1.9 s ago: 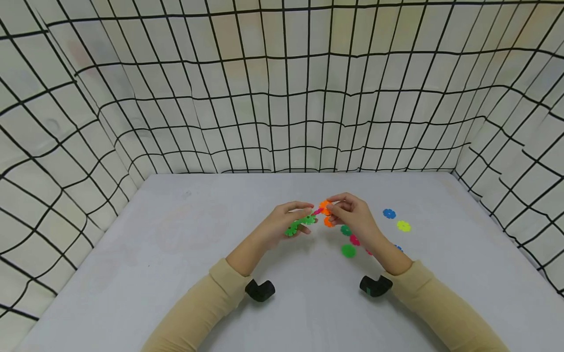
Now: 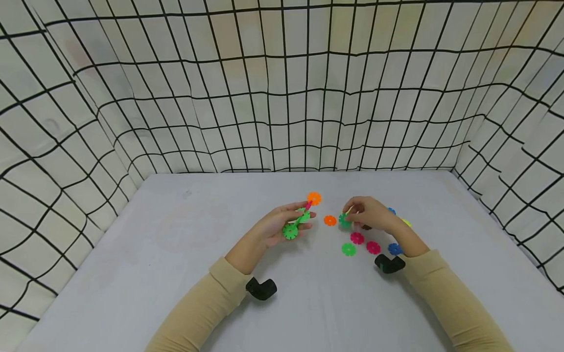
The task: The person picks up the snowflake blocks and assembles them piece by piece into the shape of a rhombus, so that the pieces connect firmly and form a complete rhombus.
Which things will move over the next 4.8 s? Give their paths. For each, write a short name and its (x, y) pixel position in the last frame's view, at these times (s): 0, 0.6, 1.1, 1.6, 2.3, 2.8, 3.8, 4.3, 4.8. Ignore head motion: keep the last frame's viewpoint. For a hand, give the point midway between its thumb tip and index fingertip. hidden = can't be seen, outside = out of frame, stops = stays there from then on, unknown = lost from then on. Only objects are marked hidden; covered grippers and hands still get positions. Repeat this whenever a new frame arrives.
multicolored snowflake block chain: (303, 216) (310, 218) (315, 221) (313, 223) (310, 228) (303, 233) (307, 235) (306, 226) (305, 225)
dark green snowflake block: (345, 222) (338, 195) (332, 193) (330, 194) (325, 200) (320, 204) (326, 207) (326, 199) (325, 199)
left hand: (296, 207) (303, 209) (309, 211) (308, 211) (308, 214) (307, 218) (313, 219) (311, 211) (310, 211)
right hand: (333, 216) (328, 191) (322, 189) (320, 190) (315, 195) (311, 200) (316, 202) (318, 196) (317, 193)

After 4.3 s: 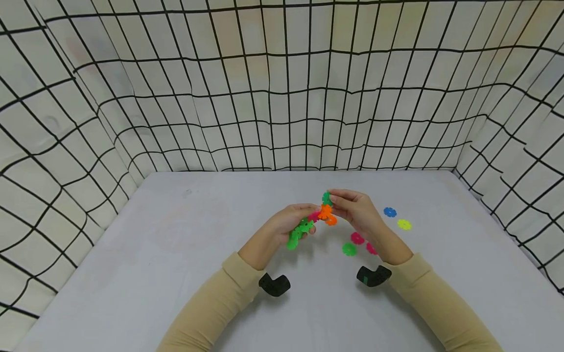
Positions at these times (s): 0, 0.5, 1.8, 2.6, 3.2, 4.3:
multicolored snowflake block chain: (307, 225) (305, 225) (307, 224) (296, 223) (292, 223) (292, 228)
dark green snowflake block: (327, 198) (326, 198) (325, 198) (310, 197) (307, 197) (314, 206)
orange snowflake block: (331, 220) (331, 220) (331, 220) (331, 220) (330, 217) (320, 197)
left hand: (311, 211) (311, 210) (313, 206) (299, 206) (294, 203) (304, 208)
right hand: (319, 195) (318, 193) (318, 194) (318, 205) (320, 218) (308, 190)

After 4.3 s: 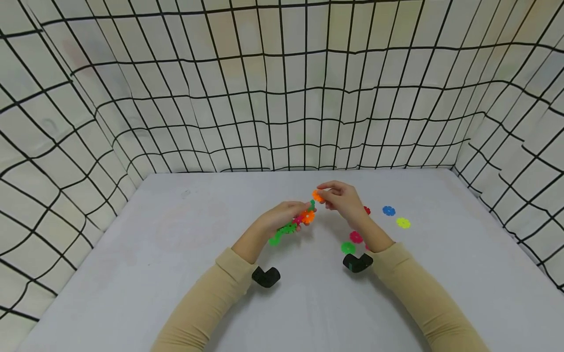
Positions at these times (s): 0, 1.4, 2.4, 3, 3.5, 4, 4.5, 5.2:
yellow snowflake block: (347, 215) (347, 215) (347, 215) (347, 215) (346, 214) (346, 213) (342, 199) (327, 194)
right hand: (307, 190) (307, 194) (325, 192) (334, 207) (336, 213) (337, 213) (333, 197) (318, 191)

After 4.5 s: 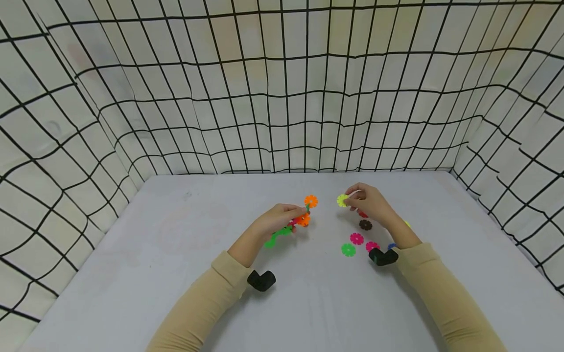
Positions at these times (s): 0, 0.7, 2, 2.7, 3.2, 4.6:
multicolored snowflake block chain: (285, 230) (287, 233) (289, 234) (291, 237) (292, 237) (294, 217)
dark green snowflake block: (308, 209) (311, 213) (315, 218) (319, 221) (319, 219) (323, 212)
orange snowflake block: (311, 201) (314, 205) (321, 212) (326, 215) (326, 213) (331, 208)
yellow snowflake block: (343, 200) (327, 196) (328, 202) (333, 206) (332, 205) (341, 202)
left hand: (296, 213) (298, 217) (304, 217) (309, 223) (309, 219) (283, 204)
right hand: (334, 199) (319, 192) (320, 199) (325, 205) (324, 203) (332, 202)

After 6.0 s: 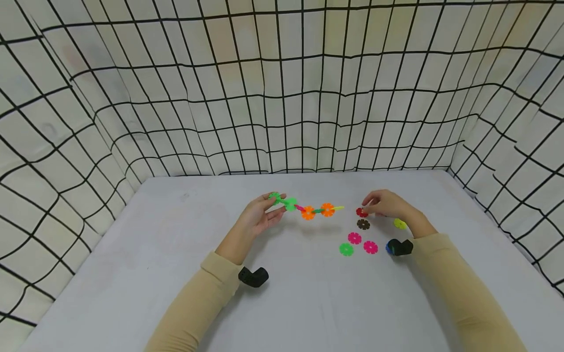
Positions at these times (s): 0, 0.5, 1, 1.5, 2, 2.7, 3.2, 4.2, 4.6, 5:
multicolored snowflake block chain: (291, 204) (291, 204) (292, 204) (295, 206) (301, 212) (304, 216) (304, 218) (310, 218) stops
dark green snowflake block: (318, 211) (318, 212) (319, 214) (321, 216) (328, 225) (330, 230) (328, 235) (335, 235) hidden hidden
orange snowflake block: (328, 209) (327, 212) (328, 213) (332, 216) (337, 225) (339, 231) (337, 237) (344, 237) (348, 237) (347, 229)
yellow snowflake block: (338, 208) (338, 211) (340, 212) (343, 216) (349, 225) (350, 234) (348, 240) hidden hidden hidden
red snowflake block: (361, 212) (361, 211) (361, 211) (357, 202) (342, 196) (314, 200) (303, 201) (303, 205) stops
left hand: (267, 195) (266, 194) (268, 194) (271, 195) (276, 199) (281, 202) (282, 202) (288, 201) stops
right hand: (351, 208) (351, 211) (351, 209) (346, 200) (334, 195) (307, 199) (299, 201) (297, 207) stops

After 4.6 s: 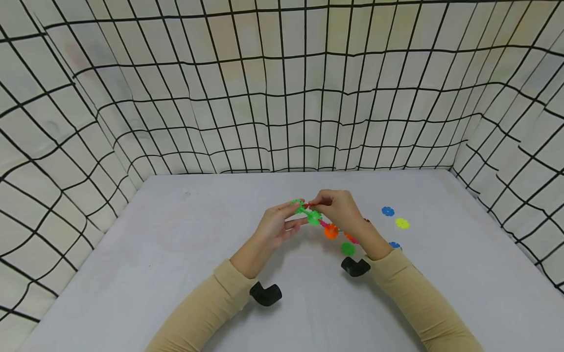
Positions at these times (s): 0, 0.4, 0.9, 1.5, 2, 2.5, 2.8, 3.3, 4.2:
multicolored snowflake block chain: (314, 217) (314, 218) (314, 216) (314, 212) (312, 207) (313, 204) (311, 203) (310, 201) (314, 203)
dark green snowflake block: hidden hidden hidden (339, 211) (333, 192) (332, 187) (329, 186) (323, 182) (331, 187)
orange snowflake block: (350, 237) (349, 228) (347, 219) (345, 208) (336, 184) (335, 178) (331, 177) (323, 174) (331, 181)
yellow snowflake block: hidden hidden hidden hidden (340, 176) (338, 171) (334, 170) (325, 166) (333, 173)
left hand: (291, 201) (292, 203) (290, 203) (287, 206) (282, 212) (286, 209) (288, 207) (288, 206) (296, 202)
right hand: (300, 207) (299, 208) (298, 206) (322, 194) (342, 207) (343, 228) (347, 227) (351, 224) (353, 216)

